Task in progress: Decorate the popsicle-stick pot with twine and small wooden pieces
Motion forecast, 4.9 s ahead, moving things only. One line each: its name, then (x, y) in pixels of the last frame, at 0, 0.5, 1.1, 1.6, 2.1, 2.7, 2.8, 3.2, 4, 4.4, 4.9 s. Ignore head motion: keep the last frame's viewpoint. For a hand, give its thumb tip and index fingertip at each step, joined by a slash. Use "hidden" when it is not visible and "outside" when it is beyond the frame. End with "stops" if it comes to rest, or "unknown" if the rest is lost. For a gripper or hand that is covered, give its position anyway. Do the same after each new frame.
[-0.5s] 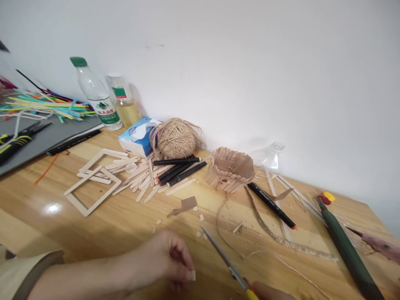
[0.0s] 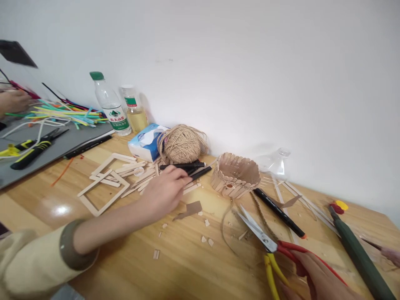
popsicle-stick pot: (236, 176) (236, 176) (236, 176) (236, 176) (236, 176) (236, 176) (236, 176) (236, 176) (242, 179) (245, 190) (237, 208)
small wooden piece: hidden hidden hidden (261, 237) (270, 242) (271, 246) (270, 245) (269, 243) (252, 209) (252, 210) (244, 215)
left hand: (181, 185)/(190, 183) (201, 184)/(197, 190) (228, 201)/(225, 205) (266, 230)/(265, 232) (269, 241)/(269, 243) (273, 245)/(271, 247) (274, 246)/(271, 249) (273, 242)/(268, 246) (239, 190)/(236, 191) (244, 215)/(248, 196) (254, 231)/(264, 210)

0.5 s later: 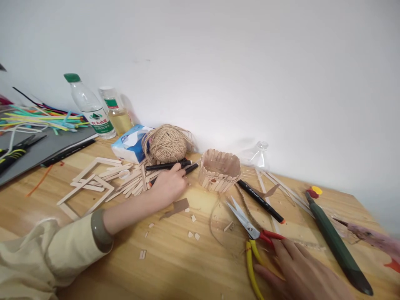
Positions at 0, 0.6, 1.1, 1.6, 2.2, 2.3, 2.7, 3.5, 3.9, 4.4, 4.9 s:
popsicle-stick pot: (220, 171) (220, 171) (220, 171) (220, 171) (220, 171) (220, 171) (220, 171) (223, 173) (225, 182) (217, 199) (210, 199)
small wooden piece: hidden hidden (236, 223) (244, 226) (244, 230) (244, 229) (243, 227) (231, 199) (230, 200) (223, 205) (216, 210)
left hand: (187, 180)/(184, 187) (209, 194)/(208, 198) (239, 215)/(239, 218) (243, 225)/(243, 227) (246, 228)/(244, 230) (246, 229)/(244, 232) (246, 226)/(242, 230) (219, 183)/(216, 184) (221, 204)/(226, 186) (228, 217)/(237, 197) (217, 215)/(227, 188)
right hand: (263, 260)/(266, 248) (262, 262)/(269, 250) (243, 230)/(239, 223) (247, 227)/(243, 249) (246, 229)/(243, 254) (246, 229)/(241, 253) (245, 228)/(239, 252) (236, 199)/(238, 216) (236, 202)/(235, 220) (233, 203)/(233, 216) (223, 213)/(219, 208)

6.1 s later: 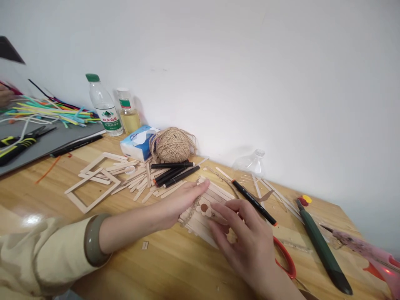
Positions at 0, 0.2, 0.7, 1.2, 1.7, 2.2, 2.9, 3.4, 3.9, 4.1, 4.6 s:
popsicle-stick pot: (207, 212) (207, 212) (206, 228) (210, 233) (217, 238) (213, 232) (211, 231) (209, 235) (191, 205) (171, 178) (166, 175)
small wooden piece: (209, 213) (209, 212) (213, 206) (214, 208) (221, 209) (218, 206) (216, 202) (215, 207) (195, 219) (189, 223) (193, 216)
left hand: (212, 179)/(212, 194) (211, 178)/(215, 188) (218, 180)/(221, 208) (221, 180)/(226, 212) (220, 207)/(226, 216) (221, 213)/(225, 213) (221, 209)/(224, 216) (221, 210)/(220, 216) (198, 185)/(196, 191) (175, 162)/(173, 167) (169, 159)/(167, 164)
right hand: (216, 218)/(210, 208) (213, 216)/(207, 214) (221, 208)/(212, 208) (224, 212)/(214, 216) (229, 208)/(225, 213) (225, 204)/(220, 211) (226, 210)/(215, 200) (221, 209)/(213, 202) (229, 197)/(224, 195) (212, 213)/(205, 215) (201, 221)/(193, 229)

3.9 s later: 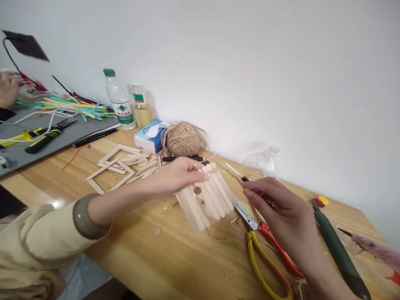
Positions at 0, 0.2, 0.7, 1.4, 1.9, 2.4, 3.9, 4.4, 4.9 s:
popsicle-stick pot: (205, 197) (185, 170) (180, 167) (187, 184) (203, 219) (208, 224) (212, 233) stops
small wooden piece: (206, 211) (199, 215) (205, 208) (213, 196) (214, 193) (220, 197) (225, 199) (223, 201) (220, 201)
left hand: (212, 178)/(208, 184) (189, 154)/(187, 160) (182, 152)/(180, 157) (193, 168)/(190, 173) (216, 194)/(207, 205) (226, 195)/(215, 206) (223, 204)/(219, 214) (222, 205)/(218, 213) (220, 203)/(217, 214)
right hand: (243, 192)/(237, 189) (222, 207)/(216, 208) (211, 214)/(203, 221) (217, 196)/(214, 198) (221, 195)/(215, 196) (227, 201)/(221, 197) (233, 196)/(231, 206) (229, 200)/(227, 209) (225, 203)/(224, 209)

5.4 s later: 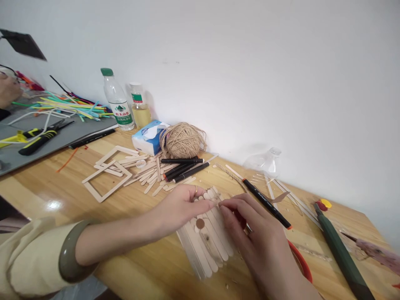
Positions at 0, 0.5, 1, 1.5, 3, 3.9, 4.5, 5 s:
popsicle-stick pot: (206, 233) (219, 195) (222, 194) (223, 198) (224, 192) (220, 189) stops
small wooden piece: (218, 204) (233, 175) (230, 177) (231, 181) (232, 189) (226, 188) stops
left hand: (220, 202)/(213, 213) (236, 177)/(229, 184) (238, 169)/(235, 180) (235, 189)/(242, 189) (222, 186)/(241, 172) (225, 190)/(236, 172) stops
right hand: (226, 207)/(219, 210) (239, 184)/(233, 175) (238, 180)/(232, 175) (238, 184)/(234, 181) (241, 190)/(233, 191) (234, 190)/(227, 192) (233, 191)/(229, 184) (229, 191)/(225, 189)

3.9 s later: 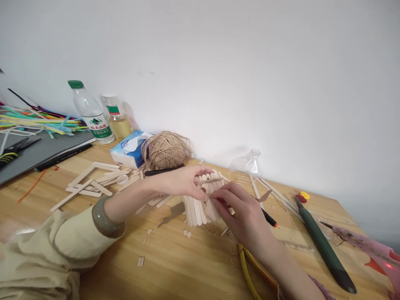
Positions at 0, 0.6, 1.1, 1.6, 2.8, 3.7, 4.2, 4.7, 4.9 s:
right hand: (217, 198)/(210, 201) (217, 198)/(212, 191) (213, 199)/(209, 197) (211, 201)/(211, 199) (216, 202)/(210, 204) (216, 198)/(212, 200) (216, 197)/(212, 198) (218, 198)/(209, 198) (219, 197)/(210, 195)

